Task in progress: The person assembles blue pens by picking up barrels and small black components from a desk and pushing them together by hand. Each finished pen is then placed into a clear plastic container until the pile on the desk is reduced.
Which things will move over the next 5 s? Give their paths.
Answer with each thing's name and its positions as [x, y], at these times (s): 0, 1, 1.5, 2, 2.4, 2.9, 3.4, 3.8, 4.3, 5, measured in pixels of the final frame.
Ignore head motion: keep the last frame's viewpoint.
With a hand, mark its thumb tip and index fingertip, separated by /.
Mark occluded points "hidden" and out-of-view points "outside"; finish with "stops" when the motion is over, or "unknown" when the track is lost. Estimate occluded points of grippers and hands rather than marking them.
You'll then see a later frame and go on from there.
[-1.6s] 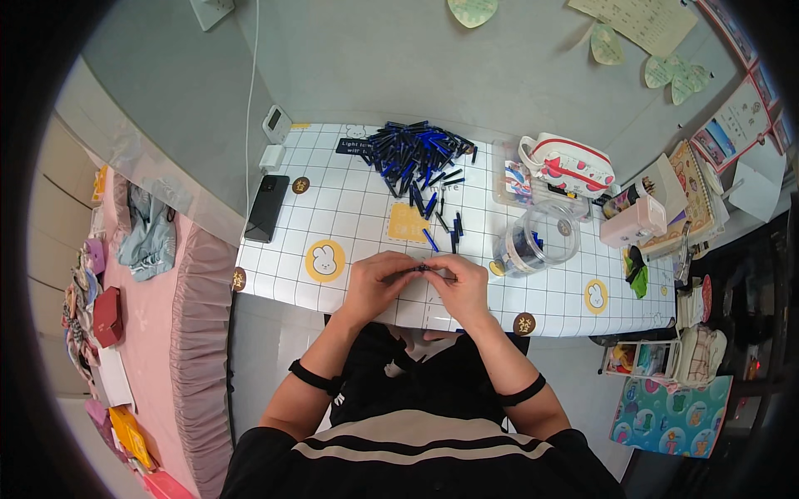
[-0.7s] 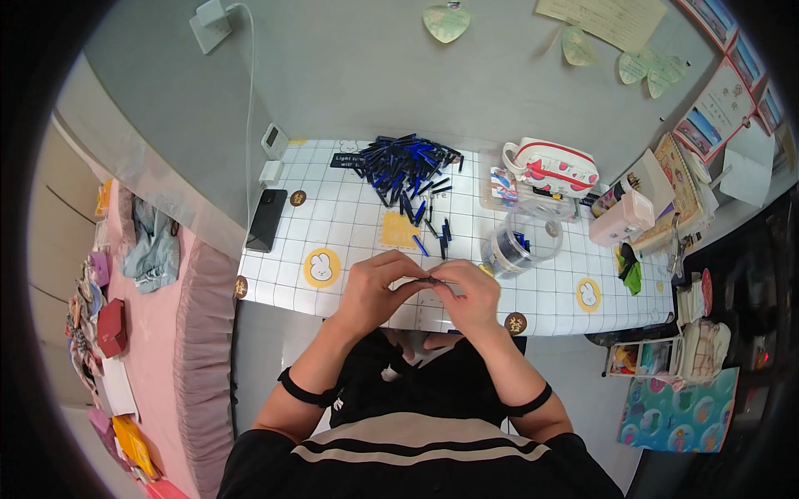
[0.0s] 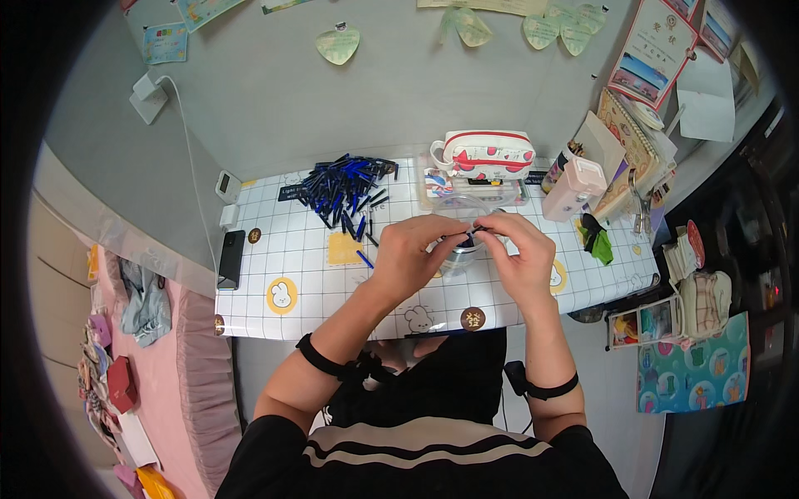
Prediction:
blue pen cartridge: [365, 259] [365, 259] [366, 269] [367, 278] [345, 271] [339, 271] [334, 271] stops
black pen cartridge: [372, 241] [372, 241] [385, 243] [376, 250] [376, 250] [376, 251] [374, 254] [384, 251] [385, 257] [403, 264]
black pen cartridge: [392, 247] [392, 247] [398, 248] [390, 252] [386, 252] [375, 256] [374, 253] [375, 254] [376, 255] [393, 263]
dark blue pen cartridge: [410, 268] [410, 268] [412, 262] [409, 260] [400, 258] [391, 260] [388, 262] [398, 270] [400, 264] [409, 271]
left hand: [482, 237]/[486, 225] [395, 252]/[403, 240] [408, 267]/[420, 250] [400, 271]/[404, 264] [379, 268]/[378, 265] [392, 253]/[389, 251] [396, 256]/[390, 251] [414, 247]/[399, 245] [413, 254]/[404, 246] [425, 265]/[420, 261]
right hand: [507, 231]/[508, 218] [427, 276]/[424, 252] [439, 266]/[434, 249] [440, 260]/[434, 250] [439, 260]/[429, 252] [423, 266]/[415, 256] [422, 266]/[414, 258] [436, 274]/[426, 265] [445, 275]/[435, 253] [439, 272]/[436, 264]

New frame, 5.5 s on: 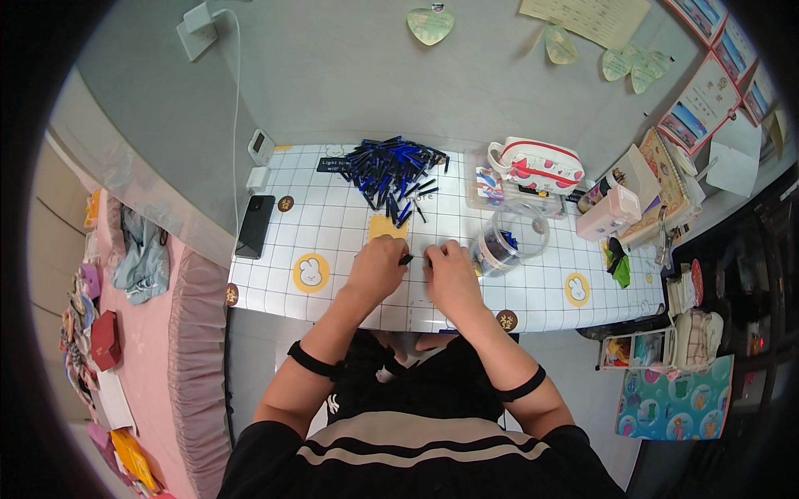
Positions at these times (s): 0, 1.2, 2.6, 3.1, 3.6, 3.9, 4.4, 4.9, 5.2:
blue pen cartridge: [362, 253] [362, 253] [362, 253] [362, 253] [362, 253] [362, 253] [362, 253] [365, 246] [378, 250]
black pen cartridge: [406, 259] [415, 266] [422, 278] [415, 282] [471, 249] [507, 231] hidden hidden hidden
black pen cartridge: [407, 257] [418, 265] [425, 278] [418, 282] [473, 251] [506, 231] hidden hidden hidden
dark blue pen cartridge: [427, 256] [423, 265] [429, 279] [423, 282] [477, 254] [511, 233] hidden hidden hidden
left hand: [427, 265]/[425, 254] [433, 272]/[432, 261] [441, 283]/[442, 270] [438, 283]/[436, 274] [487, 257]/[494, 245] [511, 239]/[519, 227] [505, 231]/[512, 218] [385, 239]/[384, 228] [396, 247]/[399, 243]
right hand: [452, 267]/[452, 256] [447, 268]/[448, 257] [449, 281]/[453, 269] [445, 282]/[449, 274] [504, 260]/[510, 246] [531, 240]/[537, 225] [531, 237]/[534, 225] [431, 252]/[429, 237] [417, 220]/[428, 208]

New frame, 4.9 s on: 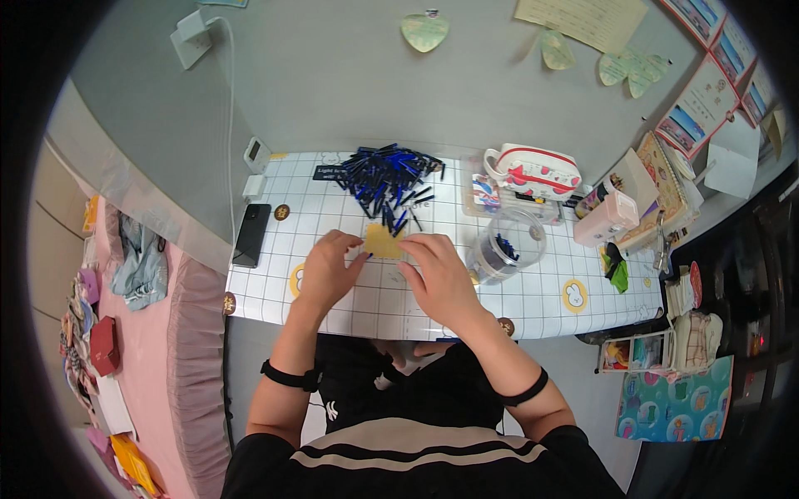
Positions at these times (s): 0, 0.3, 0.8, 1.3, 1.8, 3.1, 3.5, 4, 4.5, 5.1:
blue pen cartridge: [366, 257] [380, 260] [389, 248] [386, 250] [403, 257] [415, 261] [416, 264] [405, 261] [412, 257] [399, 265]
black pen cartridge: hidden [400, 221] [399, 219] [397, 227] [406, 249] [400, 241] [397, 247] [383, 263] [388, 252] [393, 265]
left hand: [385, 249]/[385, 238] [396, 257]/[399, 252] [399, 240]/[406, 237] [398, 243]/[405, 240] [416, 256]/[418, 242] [424, 241]/[419, 240] [418, 251]/[414, 244] [400, 269]/[399, 257] [410, 263]/[407, 252] [413, 271]/[411, 260]
right hand: [432, 262]/[430, 247] [417, 229]/[428, 217] [419, 220]/[428, 211] [427, 230]/[428, 222] [438, 250]/[429, 238] [448, 256]/[439, 254] [440, 254]/[452, 249] [430, 265]/[436, 253] [432, 270]/[433, 259] [424, 269]/[425, 257]

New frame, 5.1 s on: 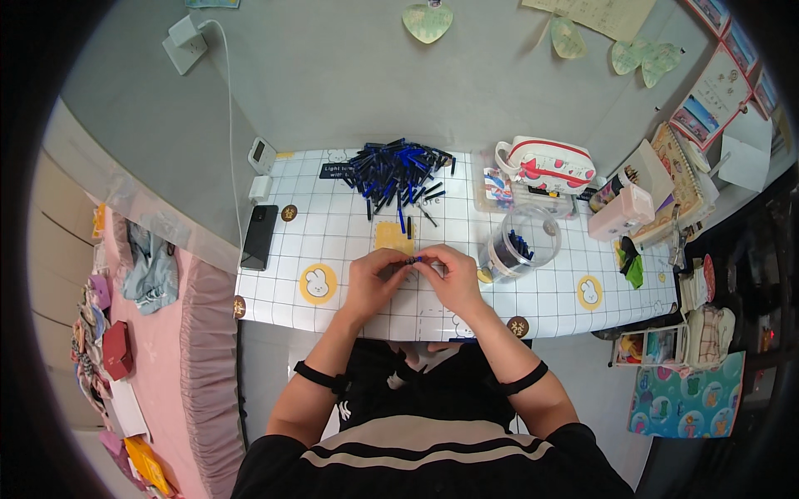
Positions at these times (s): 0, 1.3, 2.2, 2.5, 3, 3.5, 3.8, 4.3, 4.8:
blue pen cartridge: [416, 261] [423, 271] [448, 260] [516, 226] hidden hidden hidden hidden hidden
black pen cartridge: [411, 261] [417, 271] [437, 257] [510, 226] hidden hidden hidden hidden hidden
dark blue pen cartridge: [418, 259] [425, 271] [452, 260] [521, 227] hidden hidden hidden hidden hidden
blue pen cartridge: [402, 222] [402, 222] [402, 222] [402, 222] [402, 222] [402, 222] [405, 230] [408, 239] [413, 237]
black pen cartridge: [368, 210] [368, 210] [368, 210] [368, 210] [368, 210] [368, 210] [376, 213] [391, 233] [391, 235]
thin black pen cartridge: [428, 217] [428, 217] [428, 217] [428, 217] [428, 217] [428, 217] [422, 221] [414, 226] [414, 225]
left hand: [431, 267]/[429, 256] [436, 275]/[435, 263] [456, 263]/[462, 249] [513, 235]/[525, 220] [514, 243]/[518, 235] [400, 222]/[394, 199] [413, 235]/[411, 206] [419, 264]/[424, 231] [417, 242]/[408, 227]
right hand: [442, 264]/[443, 253] [448, 275]/[449, 261] [470, 267]/[478, 252] [536, 235]/[546, 217] [539, 242]/[543, 229] [439, 271]/[443, 240] [426, 255]/[437, 217] [430, 272]/[432, 233] [438, 245]/[440, 227]

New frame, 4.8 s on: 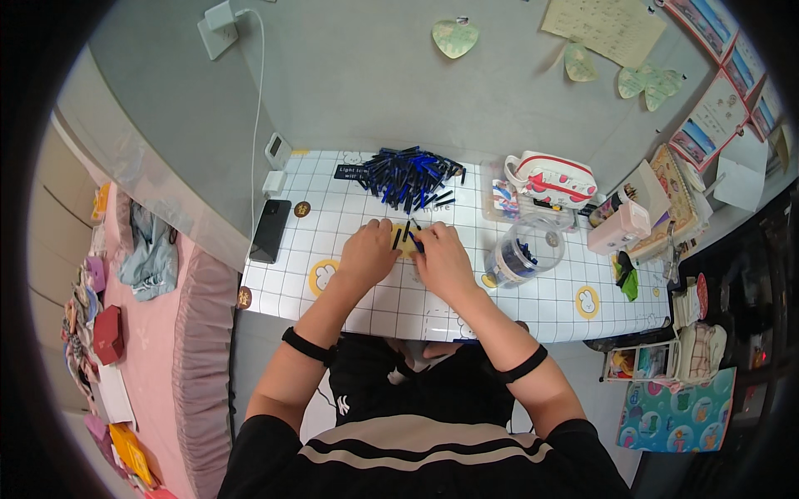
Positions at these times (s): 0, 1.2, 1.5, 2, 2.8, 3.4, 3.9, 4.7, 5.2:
blue pen cartridge: [416, 242] [425, 252] [427, 256] [419, 253] [417, 272] [422, 274] [421, 271] [534, 237] hidden
black pen cartridge: [406, 231] [412, 223] [409, 233] [396, 250] [412, 275] [417, 278] [416, 272] [496, 233] hidden
black pen cartridge: [396, 238] [406, 229] [408, 235] [399, 253] [411, 271] [416, 273] [416, 271] [554, 240] hidden
left hand: [417, 248]/[409, 233] [436, 229]/[417, 229] [430, 239]/[418, 234] [416, 260]/[412, 253] [433, 281]/[431, 268] [436, 283]/[436, 268] [435, 276]/[436, 264] [503, 243]/[509, 230] [511, 242]/[520, 218]
right hand: [438, 253]/[441, 236] [455, 256]/[454, 250] [459, 259]/[456, 253] [443, 260]/[446, 250] [443, 279]/[445, 267] [446, 281]/[446, 265] [446, 274]/[445, 263] [529, 240]/[535, 232] [534, 246]/[541, 233]

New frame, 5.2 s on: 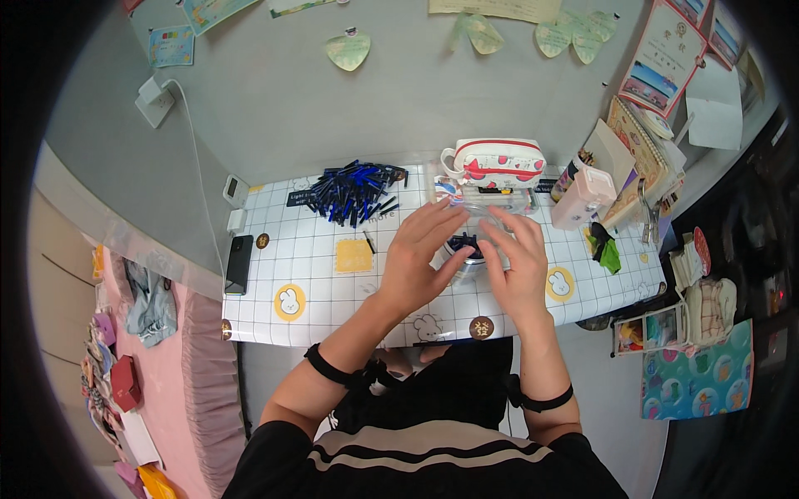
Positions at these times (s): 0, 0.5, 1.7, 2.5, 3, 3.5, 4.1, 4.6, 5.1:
black pen cartridge: [390, 208] [390, 208] [402, 278] [373, 292] [390, 273] [393, 280] [381, 283] [378, 287] [379, 290]
black pen cartridge: hidden hidden [378, 278] [375, 277] [388, 279] [395, 283] [395, 283] [397, 287] [398, 290]
black pen cartridge: hidden hidden [366, 247] [375, 267] [380, 279] [392, 283] [392, 283] [394, 289] [395, 291]
left hand: [482, 243]/[485, 218] [396, 236]/[390, 214] [406, 296]/[403, 276] [384, 265]/[390, 263] [407, 282]/[393, 279] [416, 289]/[405, 285] [416, 286]/[410, 277] [418, 290]/[414, 279] [418, 292]/[416, 278]
right hand: [506, 243]/[509, 229] [427, 250]/[426, 223] [446, 275]/[448, 266] [424, 284]/[415, 275] [431, 272]/[428, 262] [433, 280]/[432, 272] [425, 282]/[423, 271] [429, 287]/[423, 274] [427, 291]/[421, 275]

